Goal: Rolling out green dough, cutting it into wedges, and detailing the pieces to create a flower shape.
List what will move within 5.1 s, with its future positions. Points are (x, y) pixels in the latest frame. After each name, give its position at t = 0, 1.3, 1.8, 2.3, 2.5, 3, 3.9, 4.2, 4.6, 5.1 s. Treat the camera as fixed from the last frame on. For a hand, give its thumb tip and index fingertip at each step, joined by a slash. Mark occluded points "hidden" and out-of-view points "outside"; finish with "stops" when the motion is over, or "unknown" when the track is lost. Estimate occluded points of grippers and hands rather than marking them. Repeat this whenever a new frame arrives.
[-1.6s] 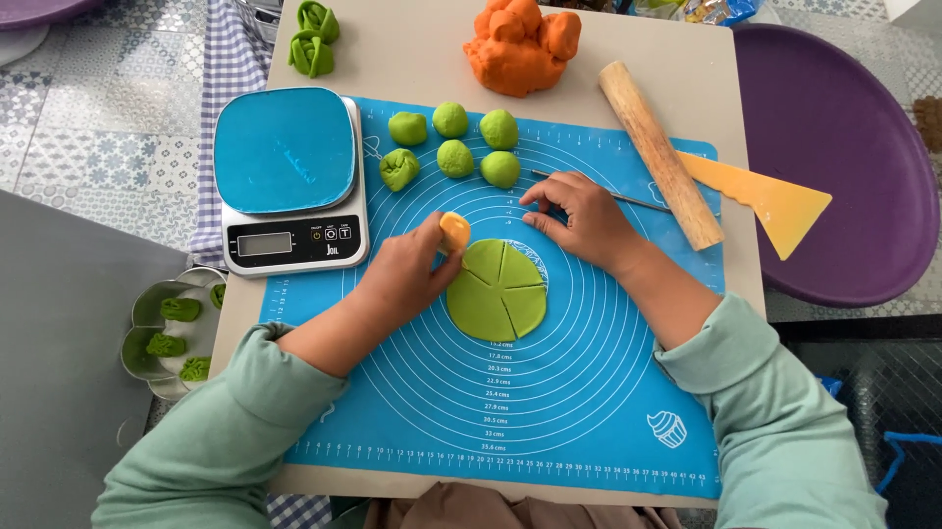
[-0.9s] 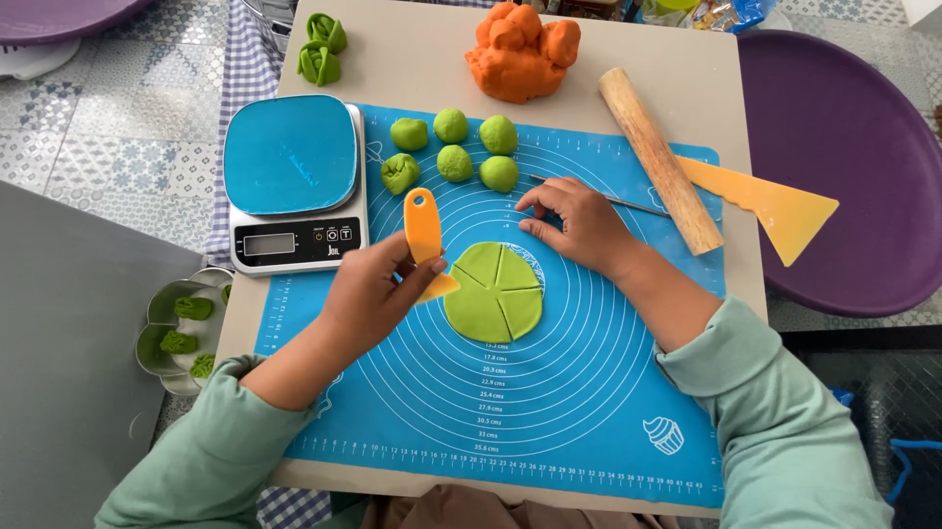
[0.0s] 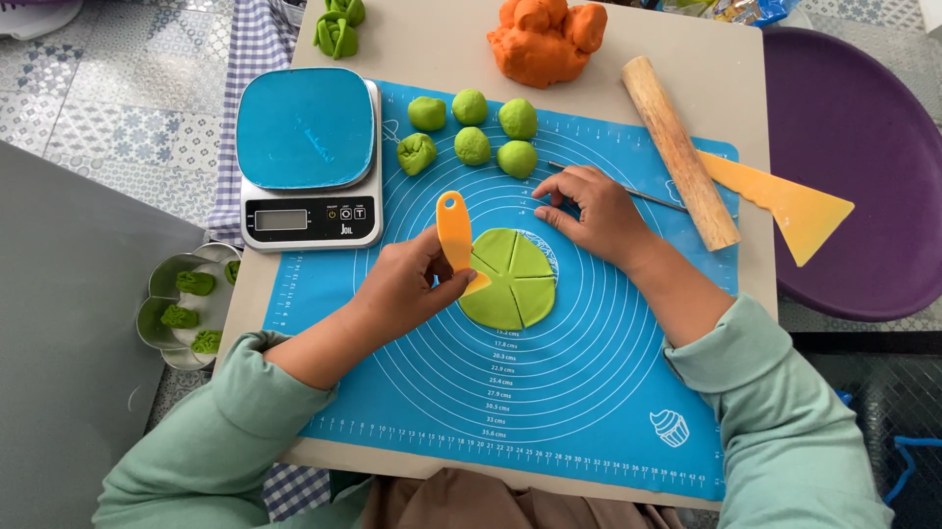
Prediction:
small yellow plastic scraper: (459, 247) (481, 261) (493, 284) (463, 338) (472, 344) (533, 322) (502, 213) (505, 213) (527, 189) (527, 189)
left hand: (466, 276)/(465, 252) (492, 291)/(486, 281) (493, 297)/(486, 287) (464, 332)/(458, 325) (462, 334)/(453, 331) (519, 285)/(515, 236) (458, 243)/(469, 231) (463, 246)/(475, 225) (488, 264)/(488, 230) (487, 256)/(494, 240)
right hand: (537, 207)/(534, 196) (536, 208)/(533, 196) (535, 209)/(533, 196) (536, 207)/(533, 198) (538, 203)/(536, 196) (532, 306)/(534, 301) (524, 249)/(527, 244) (515, 240)/(517, 232) (512, 241)/(505, 209) (494, 242)/(496, 228)

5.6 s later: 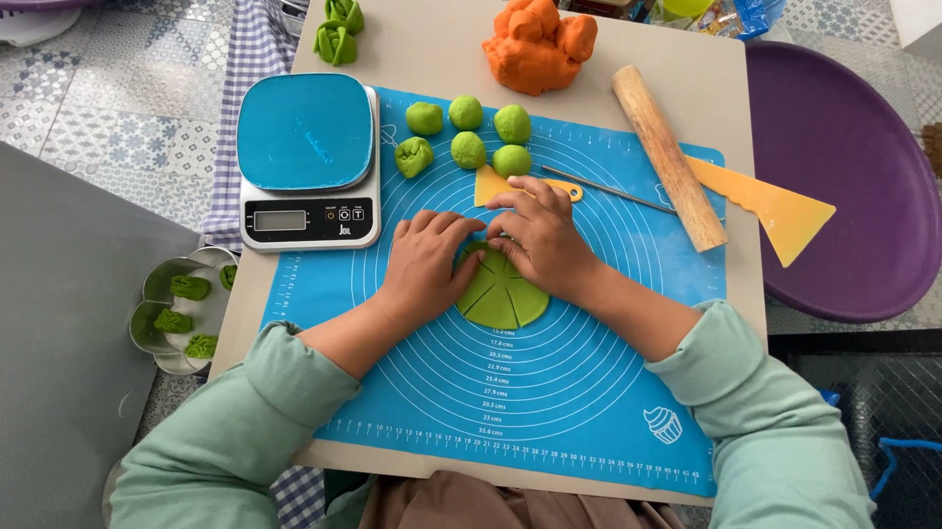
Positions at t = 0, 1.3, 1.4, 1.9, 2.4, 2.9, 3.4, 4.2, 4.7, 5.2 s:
left hand: (481, 253)/(482, 232) (483, 275)/(488, 264) (481, 274)/(487, 263) (483, 295)/(491, 257) (493, 296)/(500, 258) (493, 304)/(519, 273) (503, 334)/(531, 296) (503, 317)/(516, 290) (493, 294)/(499, 259) (495, 291)/(496, 263)
right hand: (485, 240)/(493, 238) (493, 269)/(483, 246) (492, 269)/(484, 246) (494, 266)/(495, 259) (496, 268)/(502, 260) (501, 268)/(504, 266) (500, 273)/(499, 266) (504, 261)/(501, 267) (499, 259)/(503, 261) (503, 269)/(507, 260)

